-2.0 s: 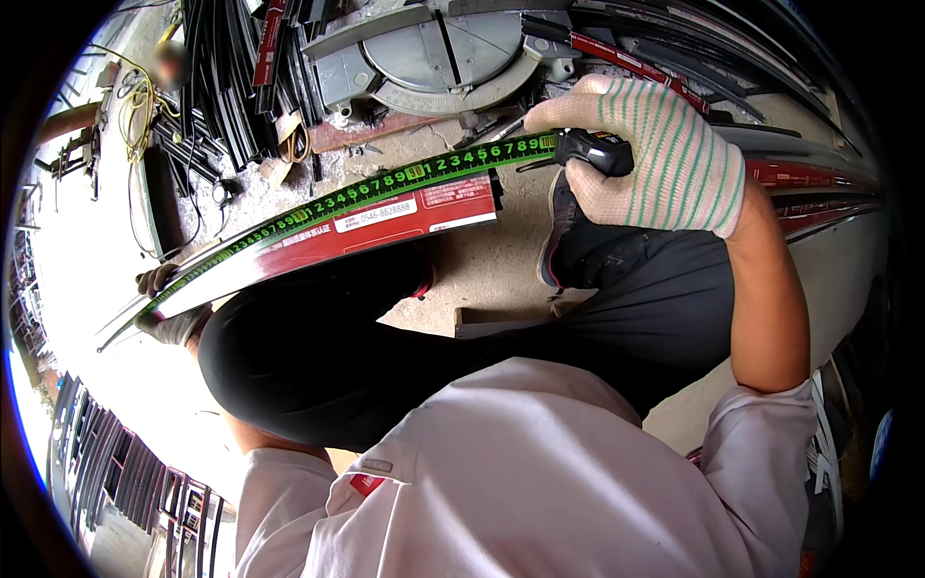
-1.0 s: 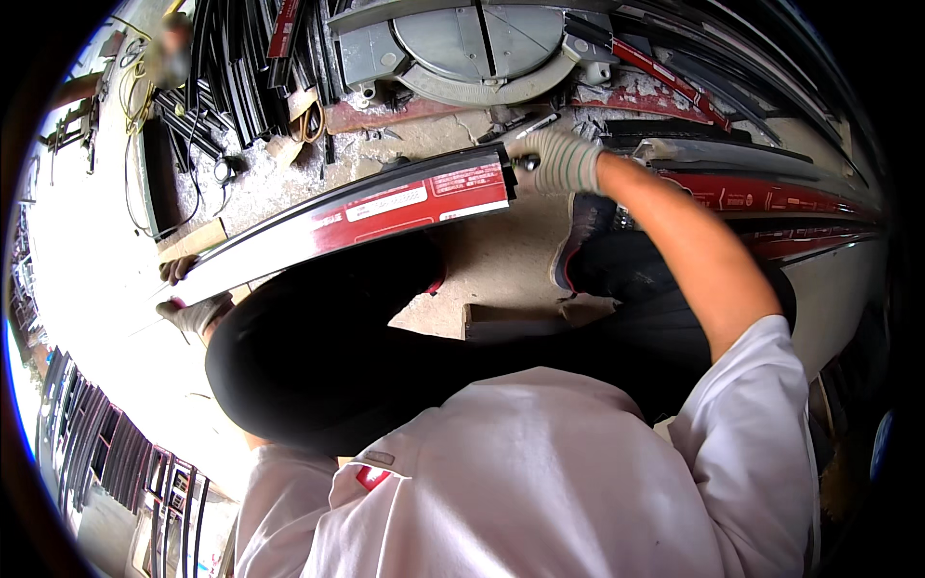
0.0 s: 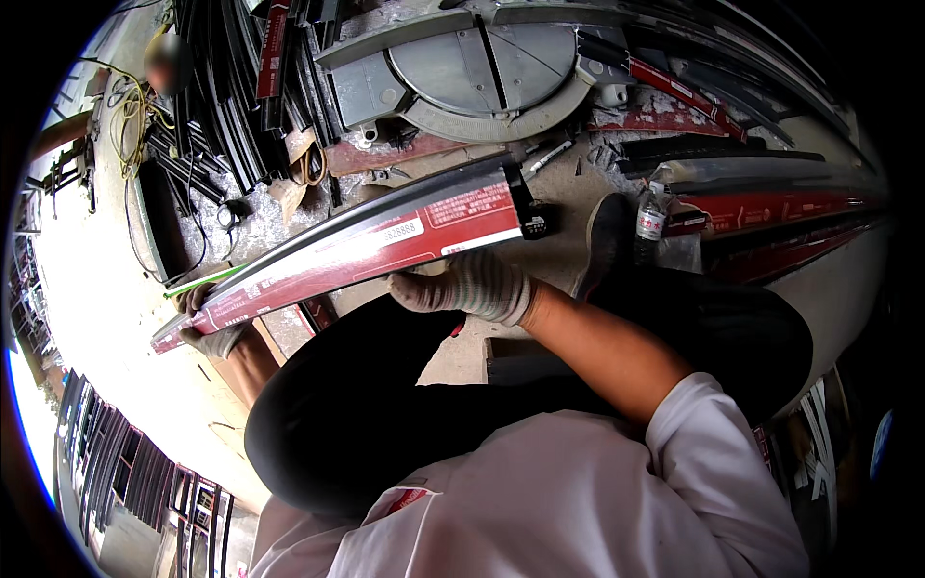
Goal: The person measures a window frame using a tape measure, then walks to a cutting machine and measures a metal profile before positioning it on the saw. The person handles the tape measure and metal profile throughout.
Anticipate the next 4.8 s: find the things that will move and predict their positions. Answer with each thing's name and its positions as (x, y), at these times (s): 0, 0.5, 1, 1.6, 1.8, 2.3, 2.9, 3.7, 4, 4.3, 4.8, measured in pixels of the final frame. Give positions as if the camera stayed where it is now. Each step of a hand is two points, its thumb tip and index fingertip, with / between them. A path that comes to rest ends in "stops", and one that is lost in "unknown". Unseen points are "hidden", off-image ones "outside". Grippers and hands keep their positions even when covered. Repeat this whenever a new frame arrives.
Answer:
long black metal profile with red film: (325, 262) (312, 216) (298, 139) (295, 105) (299, 104) (299, 110) (295, 110) (303, 103) (307, 97) stops
left hand: (175, 330)/(180, 309) (179, 287)/(189, 262) (180, 198)/(209, 168) (191, 147)/(226, 124) (194, 148)/(231, 123) (206, 152)/(235, 132) (223, 142)/(247, 136) (329, 102)/(322, 94) (325, 100)/(324, 87) stops
right hand: (398, 299)/(370, 262) (389, 169)/(382, 156) (413, 73)/(411, 78) (416, 48)/(412, 69) (417, 50)/(411, 76) (418, 54)/(410, 83) stops

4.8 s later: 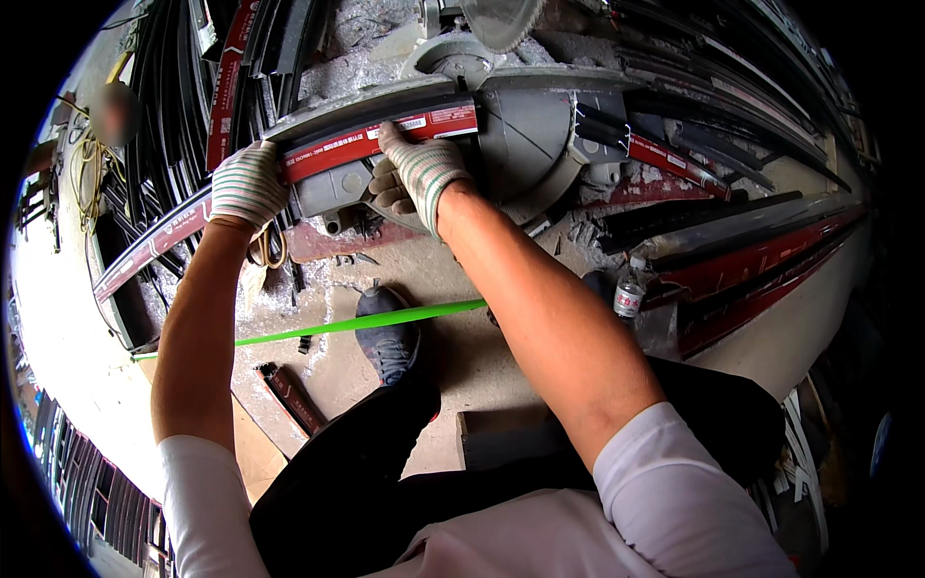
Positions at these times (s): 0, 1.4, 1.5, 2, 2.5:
right hand: (384, 124)/(378, 168) (410, 180)/(409, 198) stops

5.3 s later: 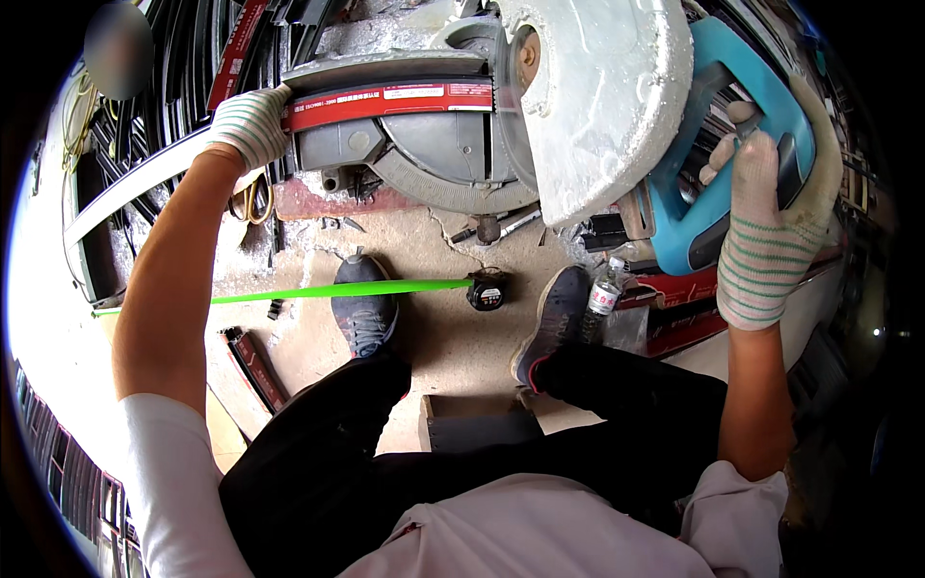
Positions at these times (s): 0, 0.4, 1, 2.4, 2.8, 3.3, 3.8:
miter saw head with gray guard and blue handle: (624, 113) (616, 118) (611, 123) (605, 127) stops
right hand: (749, 134)/(789, 87) (724, 157)/(768, 106) (732, 165)/(764, 114) (713, 173)/(765, 124) (707, 178)/(765, 125) (708, 172)/(765, 123) (710, 180)/(761, 127)

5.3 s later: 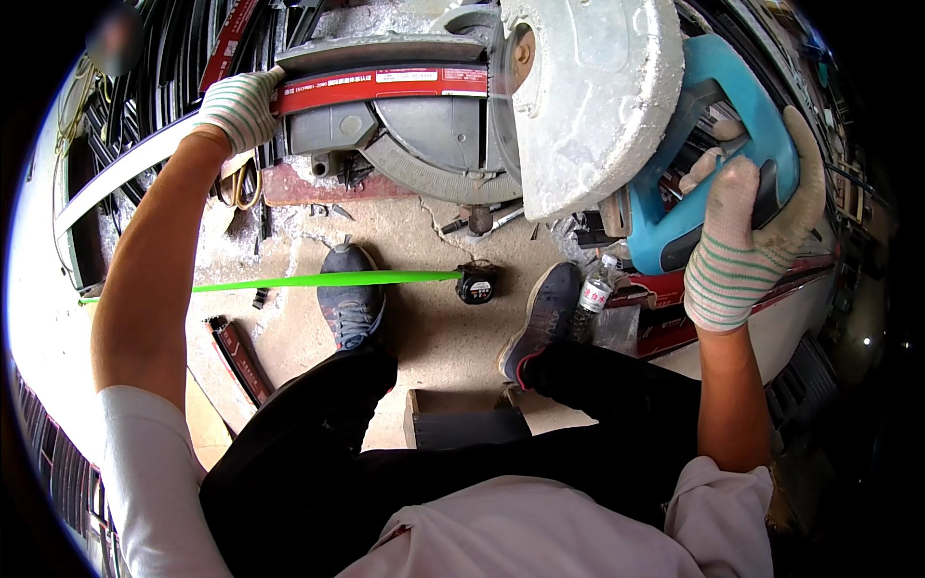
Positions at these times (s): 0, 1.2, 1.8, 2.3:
right hand: (725, 164)/(766, 118) (714, 165)/(774, 116) (703, 164)/(777, 117) (717, 173)/(764, 124)

